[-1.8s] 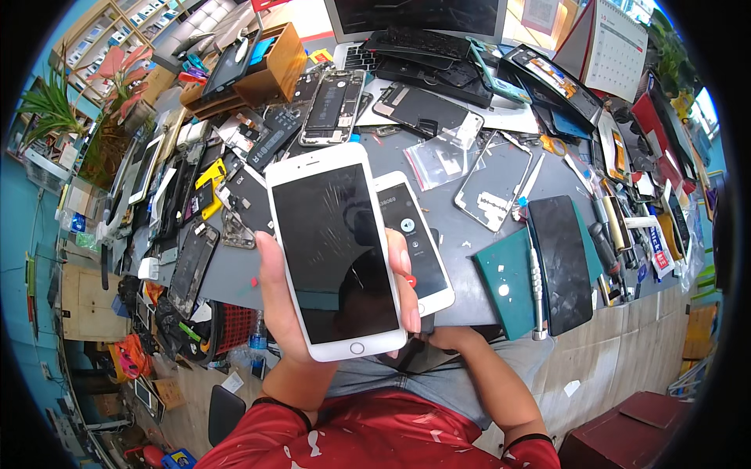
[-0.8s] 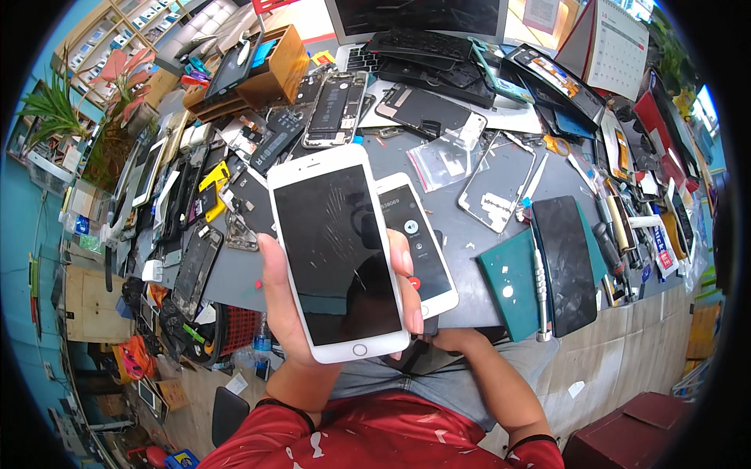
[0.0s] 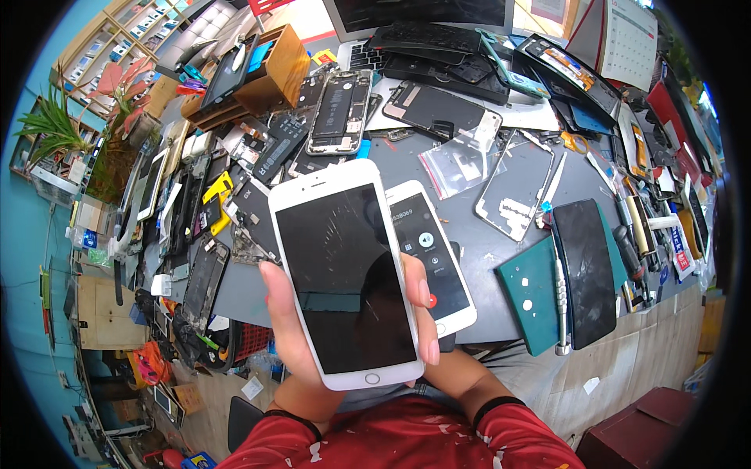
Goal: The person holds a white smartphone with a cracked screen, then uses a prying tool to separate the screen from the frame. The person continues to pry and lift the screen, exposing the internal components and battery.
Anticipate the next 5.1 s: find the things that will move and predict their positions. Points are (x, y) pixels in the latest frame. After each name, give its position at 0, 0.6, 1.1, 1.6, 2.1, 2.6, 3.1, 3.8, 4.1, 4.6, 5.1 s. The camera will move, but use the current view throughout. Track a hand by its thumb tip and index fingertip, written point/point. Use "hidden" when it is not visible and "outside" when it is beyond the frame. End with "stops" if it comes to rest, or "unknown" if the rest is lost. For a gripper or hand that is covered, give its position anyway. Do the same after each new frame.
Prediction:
left hand: (252, 260)/(364, 207) (252, 257)/(359, 203) (255, 258)/(356, 202) (250, 254)/(367, 212) (248, 246)/(374, 209) (237, 247)/(380, 213) (238, 252)/(382, 221) (250, 245)/(369, 203) (244, 248)/(369, 205) (250, 246)/(366, 198) (249, 246)/(365, 196)
right hand: (375, 339)/(382, 324) (378, 334)/(383, 323) (378, 338)/(382, 328) (408, 439)/(407, 418) (410, 384)/(469, 313) (397, 385)/(408, 374) (413, 351)/(424, 342) (411, 348)/(415, 336) stops

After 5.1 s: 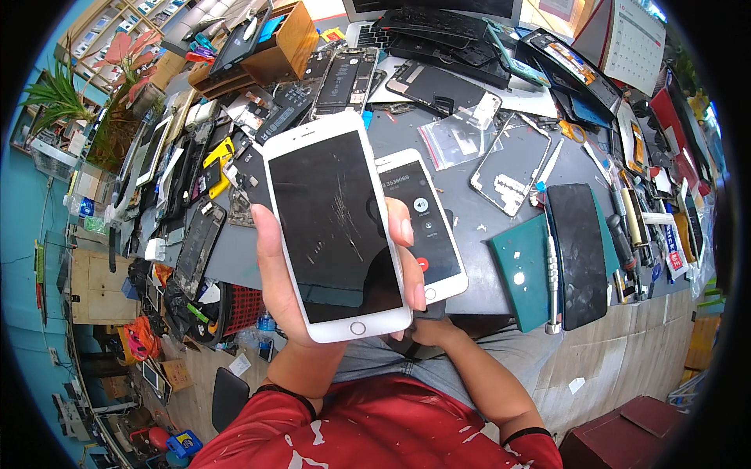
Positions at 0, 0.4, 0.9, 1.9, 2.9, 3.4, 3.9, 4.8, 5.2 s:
left hand: (246, 200)/(364, 157) (247, 202)/(360, 158) (246, 204)/(355, 156) (243, 203)/(367, 168) (244, 202)/(363, 162) (246, 202)/(359, 157) (245, 203)/(358, 159) (243, 202)/(367, 169) (240, 204)/(370, 180)

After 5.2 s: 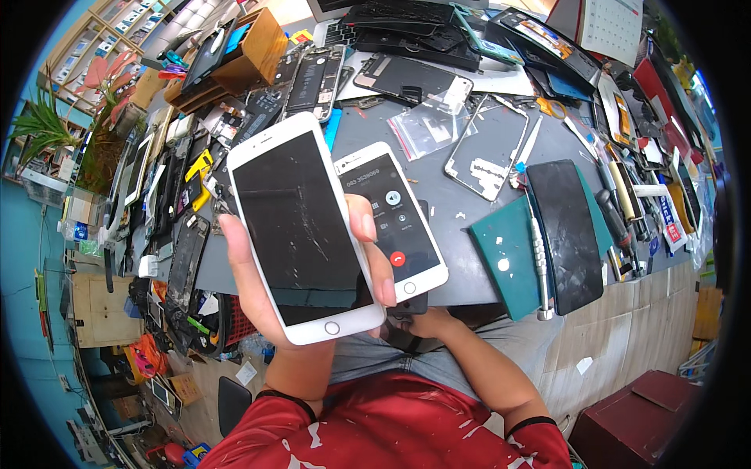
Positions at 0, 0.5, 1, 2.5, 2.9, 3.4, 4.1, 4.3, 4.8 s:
left hand: (214, 214)/(335, 177) (215, 213)/(324, 162) (211, 215)/(330, 162) (213, 219)/(341, 170) (214, 213)/(342, 170) (223, 212)/(335, 165) (217, 211)/(336, 173) (220, 210)/(334, 168) (223, 208)/(332, 166)
right hand: (397, 326)/(398, 313) (397, 326)/(400, 311) (397, 325)/(405, 317) (399, 327)/(407, 317) (399, 327)/(409, 318) (392, 357)/(405, 342) (420, 318)/(443, 277) (419, 324)/(443, 276) (411, 322)/(432, 269)

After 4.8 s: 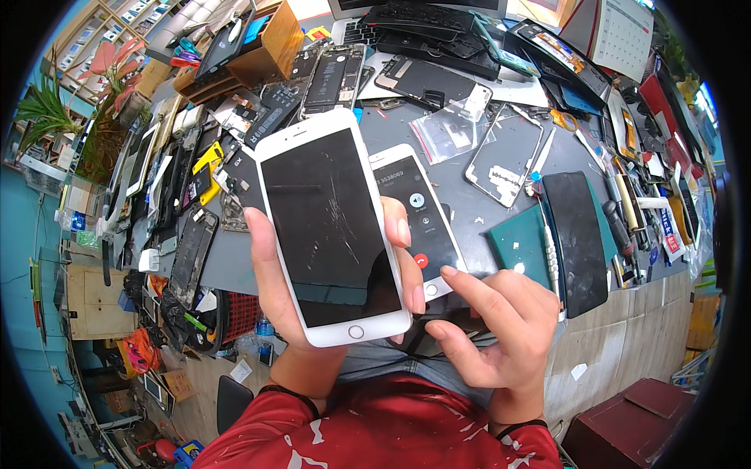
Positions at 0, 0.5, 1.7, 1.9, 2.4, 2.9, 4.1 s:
white smartphone with cracked screen: (331, 227) (331, 228) (332, 227) (325, 226) (331, 229) (338, 228) (292, 230)
smaller white smartphone with working screen: (415, 224) (415, 224) (415, 224) (415, 224) (415, 224) (415, 224) (396, 222)
left hand: (241, 203)/(360, 166) (240, 203)/(361, 166) (238, 202)/(369, 177) (233, 205)/(363, 180) (240, 205)/(360, 168) (250, 198)/(368, 167) (221, 225)/(301, 169)
right hand: (428, 324)/(451, 272) (428, 320)/(451, 271) (418, 318)/(442, 264) (412, 318)/(435, 261) (404, 325)/(431, 260) (403, 323)/(431, 260) (384, 291)/(440, 183)

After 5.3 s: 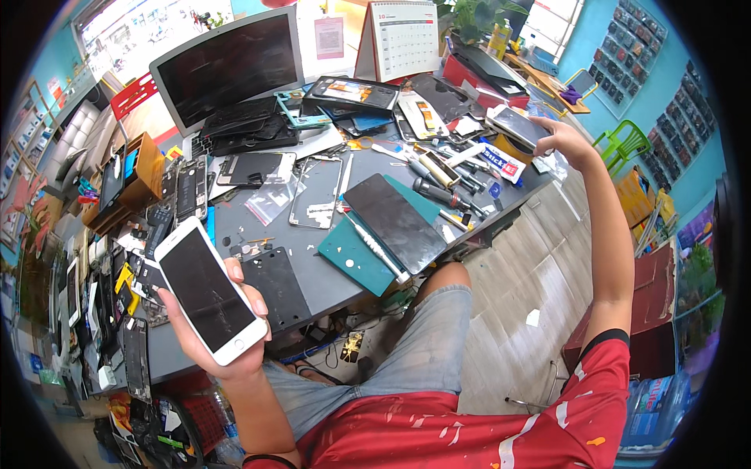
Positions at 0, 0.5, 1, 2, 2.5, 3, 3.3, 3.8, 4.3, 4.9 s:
white smartphone with cracked screen: (209, 291) (209, 288) (208, 290) (203, 289) (207, 288) (212, 285) (213, 284) (213, 286) (214, 283) (225, 275)
smaller white smartphone with working screen: (518, 127) (451, 94) (559, 102) (540, 125) (541, 121) (543, 127) (544, 118) (559, 90) (404, 124) (348, 88)
left hand: (160, 287)/(200, 241) (159, 283)/(200, 236) (162, 285)/(198, 239) (159, 284)/(193, 242) (158, 284)/(201, 245) (157, 285)/(208, 240) (159, 283)/(209, 238) (158, 287)/(210, 242) (161, 280)/(214, 237) (168, 277)/(220, 231)
right hand: (539, 151)/(526, 121) (464, 115)/(471, 95) (554, 120)/(563, 109) (543, 119)/(542, 123) (531, 122)/(542, 127) (532, 120)/(540, 124) (536, 119)/(542, 121) (552, 95)/(562, 81) (417, 143)/(414, 98) (352, 96)/(356, 69)

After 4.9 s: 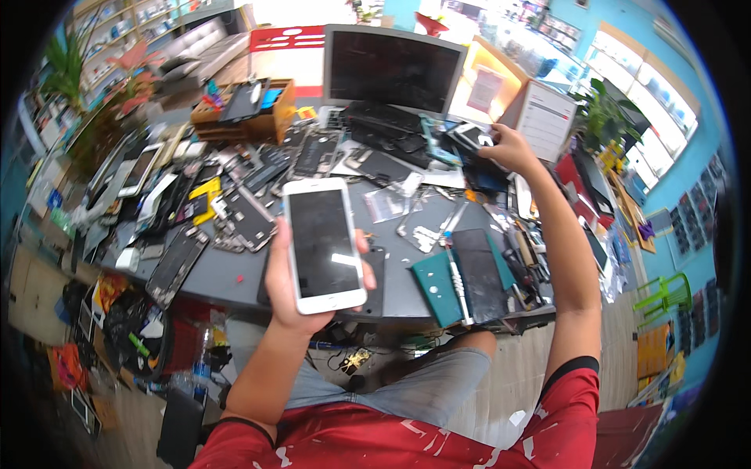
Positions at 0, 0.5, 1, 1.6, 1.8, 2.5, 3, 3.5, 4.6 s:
white smartphone with cracked screen: (324, 244) (325, 237) (303, 239) (298, 243) (271, 259) (244, 304) (304, 262) (324, 255) (315, 259)
left hand: (266, 217)/(339, 205) (267, 218)/(336, 201) (251, 223)/(322, 212) (244, 230)/(326, 221) (211, 256)/(276, 218) (180, 318)/(231, 255) (266, 263)/(253, 216) (344, 299)/(336, 229) (336, 302)/(340, 258)
right hand: (476, 148)/(487, 126) (496, 155)/(500, 135) (345, 304)/(345, 264) (336, 298)/(337, 257) (315, 318)/(316, 270) (308, 338)/(289, 312) (379, 301)/(363, 278) (359, 298)/(363, 272) (350, 305)/(349, 279)

